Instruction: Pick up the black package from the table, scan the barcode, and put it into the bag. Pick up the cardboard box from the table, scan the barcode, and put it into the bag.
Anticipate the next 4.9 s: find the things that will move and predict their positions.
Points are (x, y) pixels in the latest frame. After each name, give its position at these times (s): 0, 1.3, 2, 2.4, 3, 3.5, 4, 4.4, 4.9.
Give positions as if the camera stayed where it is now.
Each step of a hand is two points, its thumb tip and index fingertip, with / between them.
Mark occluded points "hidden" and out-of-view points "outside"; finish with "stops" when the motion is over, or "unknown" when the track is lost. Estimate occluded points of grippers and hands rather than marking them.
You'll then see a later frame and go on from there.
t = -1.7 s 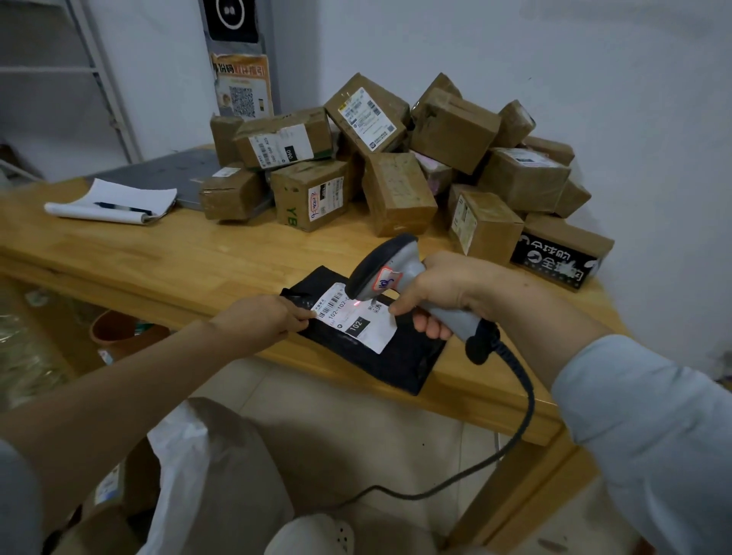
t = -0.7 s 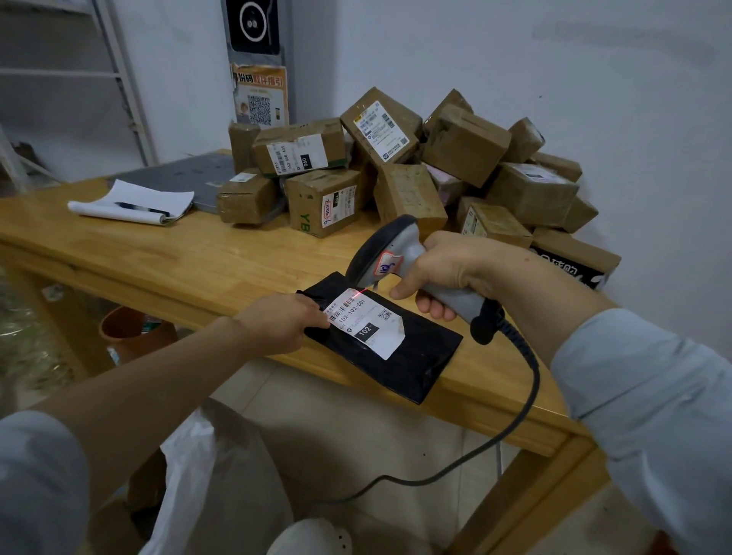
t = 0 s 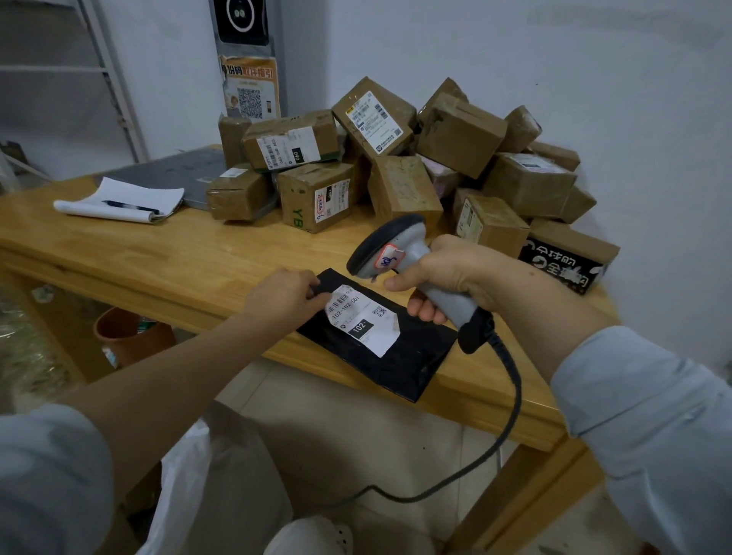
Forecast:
gray barcode scanner: (409, 257) (207, 399) (307, 353) (543, 280) (627, 282) (606, 294) (584, 315) (542, 306) (508, 270)
black plastic mailer package: (373, 332) (34, 525) hidden hidden hidden hidden hidden hidden hidden
cardboard box marked 4-3-21: (489, 223) (489, 223) (489, 223) (489, 223) (484, 227) (459, 255) (442, 299) (447, 296) (418, 297)
left hand: (330, 294)/(313, 282) outside (254, 351)/(244, 306) (463, 275)/(456, 238) (542, 246)/(515, 210) (482, 293)/(492, 212) (454, 267)/(411, 255) (480, 313)/(419, 271) (391, 287)/(383, 284)
right hand: (386, 289)/(404, 287) (169, 421)/(185, 428) (275, 358)/(286, 368) (512, 268)/(513, 280) (590, 268)/(588, 274) (566, 282)/(567, 290) (545, 295)/(542, 306) (513, 286)/(518, 295) (475, 257)/(473, 264)

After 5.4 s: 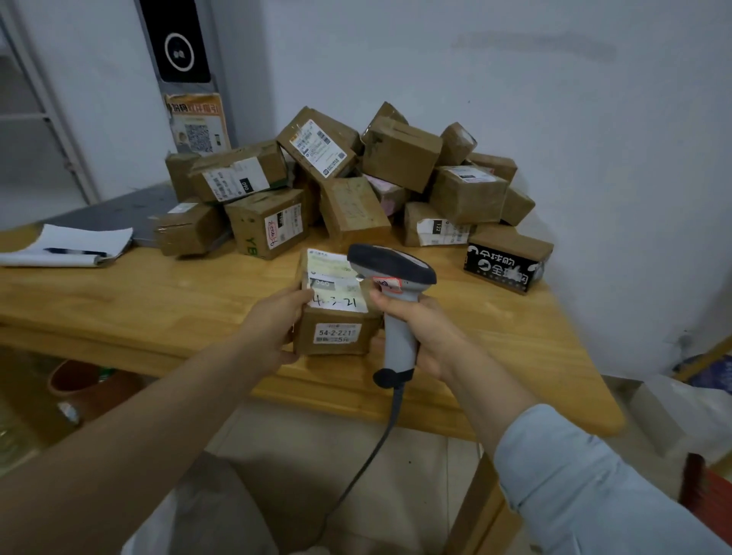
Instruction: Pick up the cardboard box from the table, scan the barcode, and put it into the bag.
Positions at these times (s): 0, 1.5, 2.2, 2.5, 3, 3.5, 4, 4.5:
gray barcode scanner: (398, 298) (329, 297) (188, 402) (157, 428) (159, 431) (255, 391) (538, 311) (618, 298)
cardboard box marked 4-3-21: (335, 302) (232, 277) (11, 462) outside outside hidden hidden hidden
left hand: (315, 291)/(310, 282) (205, 330)/(192, 302) outside outside outside (164, 395)/(154, 368) (457, 288)/(439, 251) (521, 267)/(562, 228)
right hand: (362, 295)/(369, 296) (272, 308)/(295, 322) (128, 422)/(152, 423) (109, 444)/(123, 449) (119, 445)/(132, 450) (220, 397)/(234, 399) (501, 307)/(516, 312) (577, 294)/(586, 296)

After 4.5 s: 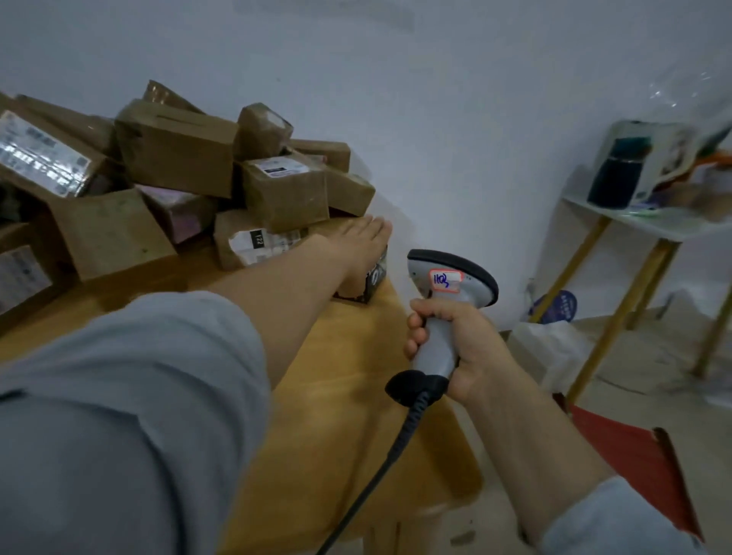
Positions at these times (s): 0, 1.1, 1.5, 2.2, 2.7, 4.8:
gray barcode scanner: (446, 307) (315, 364) (315, 337) (88, 481) outside outside
cardboard box with black printed sides: (360, 266) (234, 353) (241, 349) (28, 378) outside hidden
left hand: (351, 276)/(387, 219) (178, 334)/(164, 332) (200, 321)/(205, 341) outside outside unknown
right hand: (402, 311)/(412, 312) (255, 374)/(276, 361) (260, 349)/(275, 329) outside/(8, 498) outside unknown

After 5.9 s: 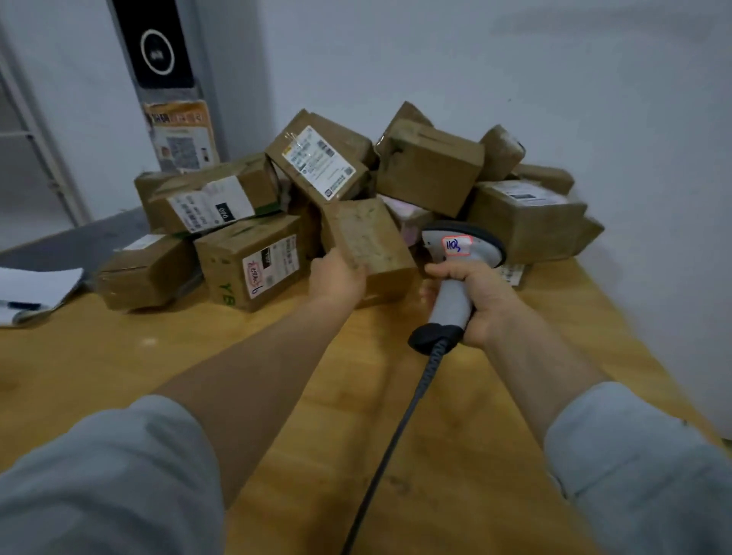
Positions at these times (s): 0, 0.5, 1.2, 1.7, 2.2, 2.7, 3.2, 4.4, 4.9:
gray barcode scanner: (459, 271) (446, 285) (530, 518) outside outside outside hidden outside outside
cardboard box marked 2-2-10: (369, 248) (371, 281) (294, 496) (282, 531) (41, 554) hidden hidden outside outside
left hand: (363, 257)/(348, 249) (355, 279)/(332, 268) (255, 378)/(241, 417) (339, 421)/(260, 378) (171, 429)/(115, 362) (35, 475)/outside outside outside outside
right hand: (420, 274)/(424, 276) (413, 300)/(410, 285) (442, 530)/(447, 500) outside (340, 546)/outside outside unknown

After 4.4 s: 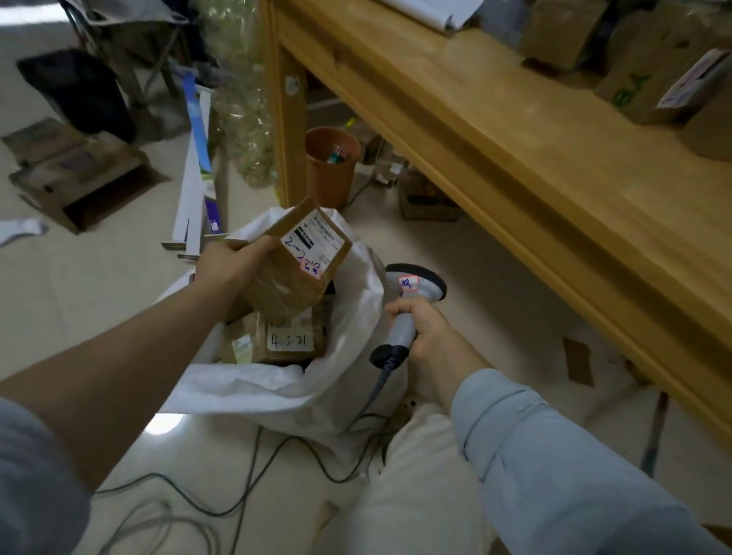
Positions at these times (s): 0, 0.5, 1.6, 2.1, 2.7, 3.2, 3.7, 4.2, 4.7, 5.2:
gray barcode scanner: (408, 303) (379, 298) (450, 265) (466, 282) (467, 235) (445, 312) (459, 269) (455, 306) (464, 340) (482, 343)
cardboard box marked 2-2-10: (295, 261) (294, 237) (439, 423) stops
white woven sack: (292, 349) (280, 339) (310, 352) (317, 345) (344, 323) (328, 356) (344, 335) (328, 347) (347, 355) (315, 347)
left hand: (276, 231)/(260, 242) (268, 222)/(253, 234) (224, 329)/(211, 335) unknown
right hand: (384, 317)/(390, 316) (356, 306)/(360, 304) (439, 293)/(451, 290) (459, 307)/(473, 305) (462, 268)/(469, 253) (446, 336)/(454, 327) (462, 305)/(471, 292) (453, 332)/(458, 325) (452, 362)/(462, 351) (454, 340)/(453, 351)

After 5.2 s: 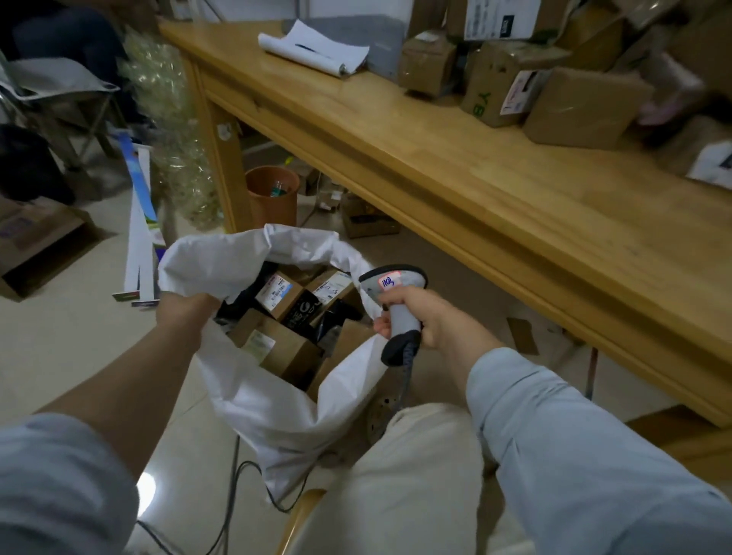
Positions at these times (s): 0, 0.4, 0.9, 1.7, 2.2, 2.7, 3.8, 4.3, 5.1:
gray barcode scanner: (399, 300) (437, 278) (507, 186) (627, 100) (655, 114) outside outside (507, 188) (668, 152)
cardboard box with green YB lettering: (509, 84) (509, 84) (509, 84) (509, 84) (515, 88) (529, 69) (534, 29) (326, 216) (397, 308)
white woven sack: (280, 360) (317, 300) stops
left hand: (218, 302)/(188, 299) (301, 326)/(287, 320) (396, 179)/(386, 175) (526, 72)/(486, 40) (523, 72)/(491, 69) (521, 105)/(453, 73) (486, 80)/(406, 52) (285, 217)/(270, 242) (499, 106)/(453, 96)
right hand: (377, 302)/(379, 311) (412, 273)/(414, 285) (492, 161)/(467, 178) (602, 92)/(594, 97) (623, 104)/(608, 109) (677, 108)/(702, 119) (663, 75)/(688, 90) (460, 178)/(476, 186) (639, 131)/(642, 134)

